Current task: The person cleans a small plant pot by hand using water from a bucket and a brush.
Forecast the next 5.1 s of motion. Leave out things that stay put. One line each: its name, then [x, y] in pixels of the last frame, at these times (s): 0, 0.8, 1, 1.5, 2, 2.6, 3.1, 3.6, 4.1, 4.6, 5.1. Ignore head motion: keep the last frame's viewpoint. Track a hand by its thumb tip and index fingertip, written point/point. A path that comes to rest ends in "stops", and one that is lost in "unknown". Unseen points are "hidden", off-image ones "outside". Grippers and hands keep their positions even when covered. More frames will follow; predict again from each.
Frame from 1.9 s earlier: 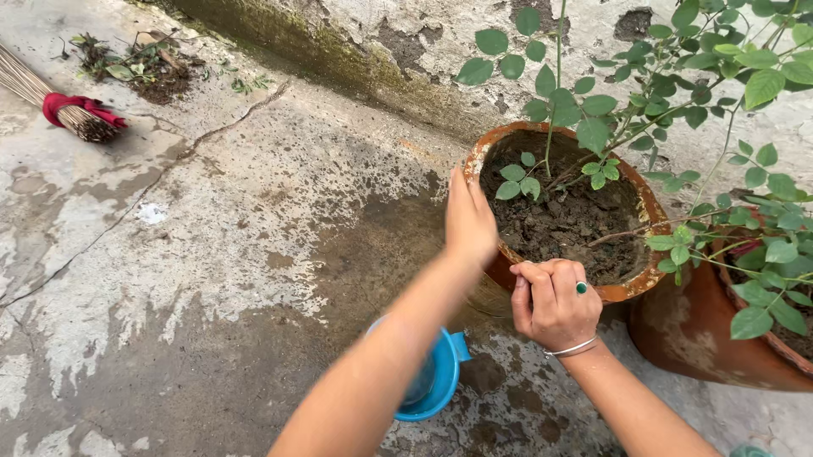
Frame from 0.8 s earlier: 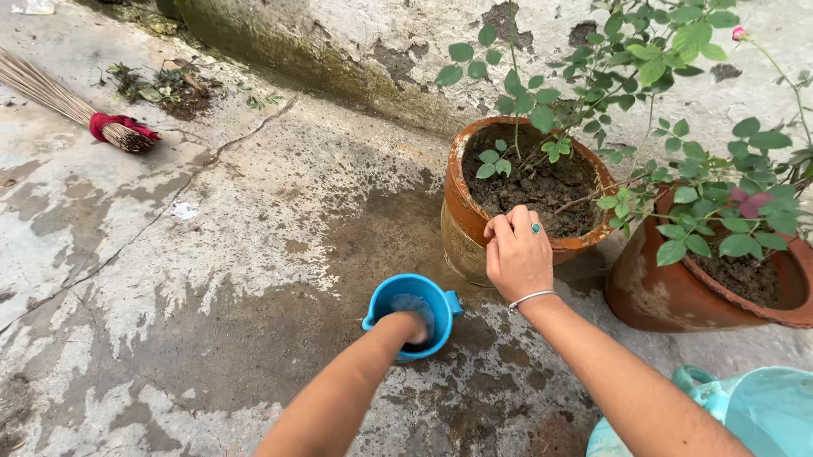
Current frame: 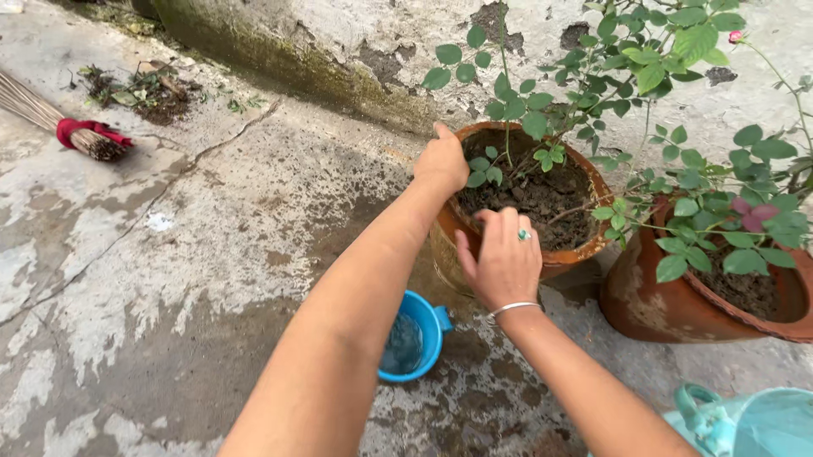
left hand: [460, 159]/[437, 137] [457, 190]/[444, 190] [456, 204]/[442, 207] [410, 335]/[405, 333] [445, 211]/[431, 195] [438, 164]/[441, 166] [447, 182]/[424, 175] [453, 152]/[446, 152] [449, 170]/[445, 159] [433, 264]/[424, 282] [415, 322]/[408, 325]
right hand: [462, 235]/[483, 220] [473, 247]/[497, 243] [488, 266]/[510, 253] [487, 267]/[510, 257] [487, 259]/[509, 252] [483, 255]/[505, 251] [487, 255]/[509, 251] [462, 243]/[490, 224] [448, 235]/[479, 234] [493, 266]/[521, 248] [492, 265]/[521, 251]

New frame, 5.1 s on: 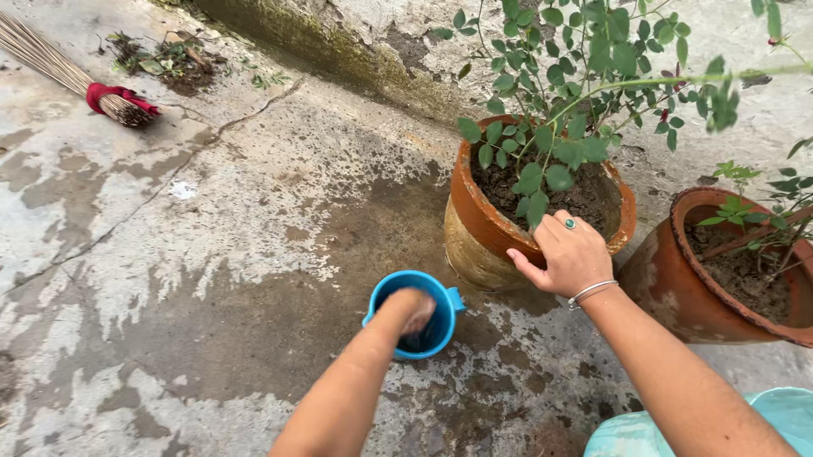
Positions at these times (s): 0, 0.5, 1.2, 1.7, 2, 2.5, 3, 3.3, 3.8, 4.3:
left hand: [427, 305]/[420, 308] [481, 176]/[450, 162] [503, 258]/[464, 230] [403, 290]/[409, 298] [405, 290]/[412, 299] [410, 297]/[417, 306] [406, 298]/[412, 307] [405, 298]/[412, 308] [394, 292]/[401, 299] [461, 204]/[462, 194]
right hand: [513, 251]/[543, 238] [516, 253]/[540, 239] [513, 251]/[538, 230] [400, 330]/[394, 321] [404, 316]/[399, 313] [402, 303]/[410, 308] [384, 308]/[380, 301] [393, 300]/[392, 298] [408, 297]/[400, 297] [468, 183]/[462, 186]

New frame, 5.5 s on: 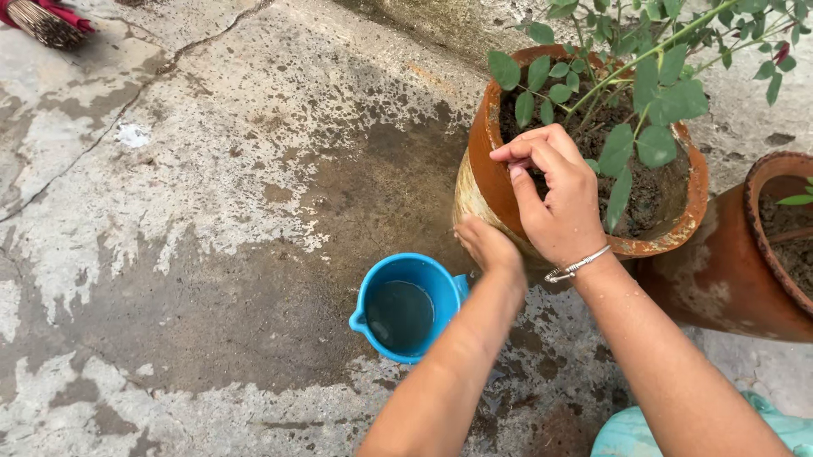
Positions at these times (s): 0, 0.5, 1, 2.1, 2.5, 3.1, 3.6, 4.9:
left hand: [462, 217]/[456, 225] [454, 175]/[462, 155] [466, 216]/[465, 233] [456, 169]/[474, 182] [493, 151]/[466, 126] [471, 168]/[465, 153] [463, 146]/[477, 143] [458, 143]/[471, 138]
right hand: [517, 166]/[504, 157] [516, 169]/[503, 158] [514, 166]/[502, 162] [445, 180]/[434, 178] [438, 156]/[418, 115] [439, 137]/[418, 110] [415, 125]/[422, 113] [411, 126]/[419, 122]

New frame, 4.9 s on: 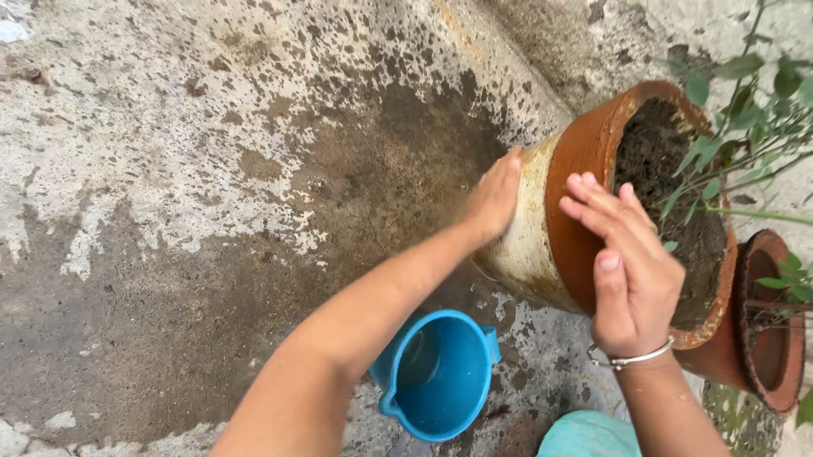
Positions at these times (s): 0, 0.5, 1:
left hand: [514, 159]/[516, 145] [533, 332]/[527, 285] [436, 345]/[421, 337]
right hand: [608, 242]/[573, 199] [629, 257]/[582, 213] [521, 413]/[504, 387]

